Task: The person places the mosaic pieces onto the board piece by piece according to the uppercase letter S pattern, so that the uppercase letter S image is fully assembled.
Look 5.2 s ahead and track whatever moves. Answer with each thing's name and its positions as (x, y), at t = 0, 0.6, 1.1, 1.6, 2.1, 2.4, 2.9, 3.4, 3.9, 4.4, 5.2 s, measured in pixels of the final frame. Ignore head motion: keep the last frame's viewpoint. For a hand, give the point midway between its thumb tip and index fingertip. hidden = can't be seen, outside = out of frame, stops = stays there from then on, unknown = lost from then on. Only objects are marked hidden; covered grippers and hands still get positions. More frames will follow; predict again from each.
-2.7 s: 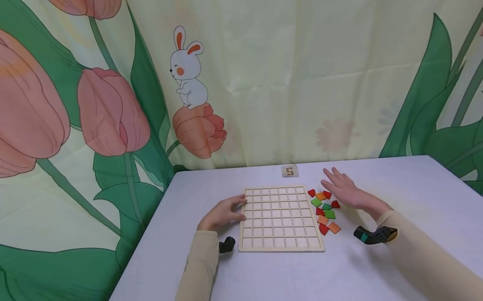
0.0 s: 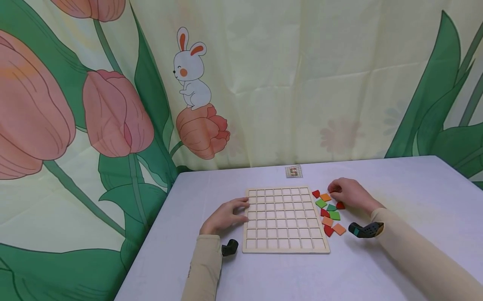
red quarter-circle mosaic piece: (333, 191) (336, 190) (323, 186) (294, 192) (286, 195) stops
right hand: (332, 195) (336, 195) (323, 188) (295, 194) (287, 198) (289, 198) (288, 200) (288, 199) (292, 196) (323, 193) (331, 196)

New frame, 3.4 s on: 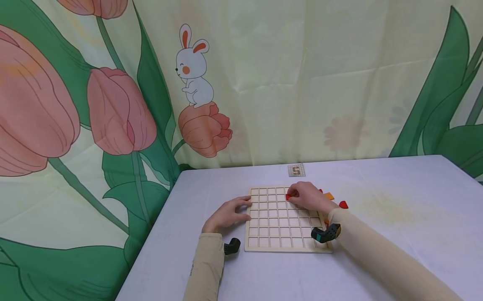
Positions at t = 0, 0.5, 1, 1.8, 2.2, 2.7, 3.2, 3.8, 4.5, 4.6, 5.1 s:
orange square mosaic piece: (330, 196) (330, 196) (330, 196) (330, 196) (328, 197) (331, 193) (332, 193) (333, 191) (319, 190) (318, 191) (309, 194)
right hand: (291, 198) (295, 195) (326, 192) (334, 195) (328, 198) (332, 194) (332, 195) (334, 192) (321, 192) (318, 193) (310, 195)

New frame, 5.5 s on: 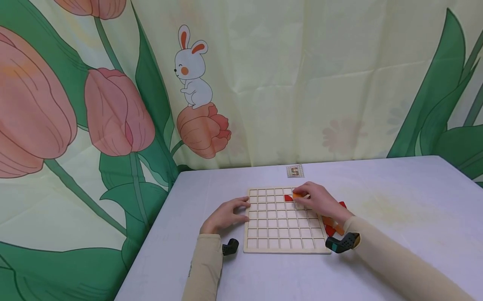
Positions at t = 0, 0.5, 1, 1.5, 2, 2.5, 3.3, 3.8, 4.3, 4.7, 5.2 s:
orange square mosaic piece: (297, 196) (285, 195) (280, 196) stops
right hand: (297, 197) (285, 197) (280, 198) (281, 199) (281, 198) (281, 198) (301, 189) (331, 195) (341, 203) stops

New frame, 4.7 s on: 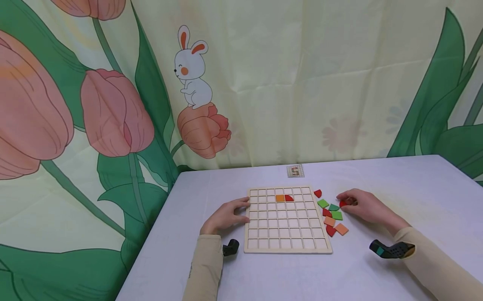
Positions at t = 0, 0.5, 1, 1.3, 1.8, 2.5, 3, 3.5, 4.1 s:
red quarter-circle mosaic piece: (343, 203) (342, 201) (338, 204) (339, 200) (313, 190) (279, 194) (272, 197) stops
right hand: (342, 205) (343, 203) (340, 205) (340, 202) (314, 192) (281, 197) (274, 199) stops

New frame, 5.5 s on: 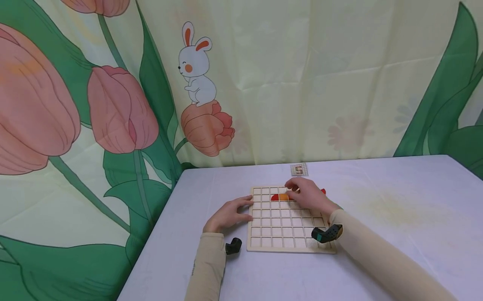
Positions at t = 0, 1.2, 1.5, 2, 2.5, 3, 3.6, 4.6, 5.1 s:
light green square mosaic piece: (327, 202) (327, 202) (327, 202) (327, 200) (334, 194) (333, 194) (333, 194) (325, 187) (295, 195)
right hand: (289, 191) (336, 206) (331, 203) (326, 201) (335, 195) (334, 198) (333, 197) (323, 189) (296, 196)

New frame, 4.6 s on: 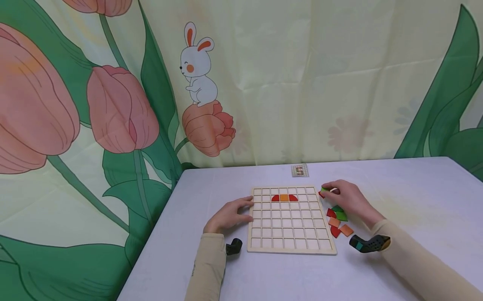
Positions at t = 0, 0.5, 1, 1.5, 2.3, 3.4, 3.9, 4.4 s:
light green square mosaic piece: (326, 189) (296, 197) (281, 203) (276, 205) stops
right hand: (324, 191) (297, 198) (281, 206) (277, 207) (277, 207) (277, 207) (277, 207) (292, 200)

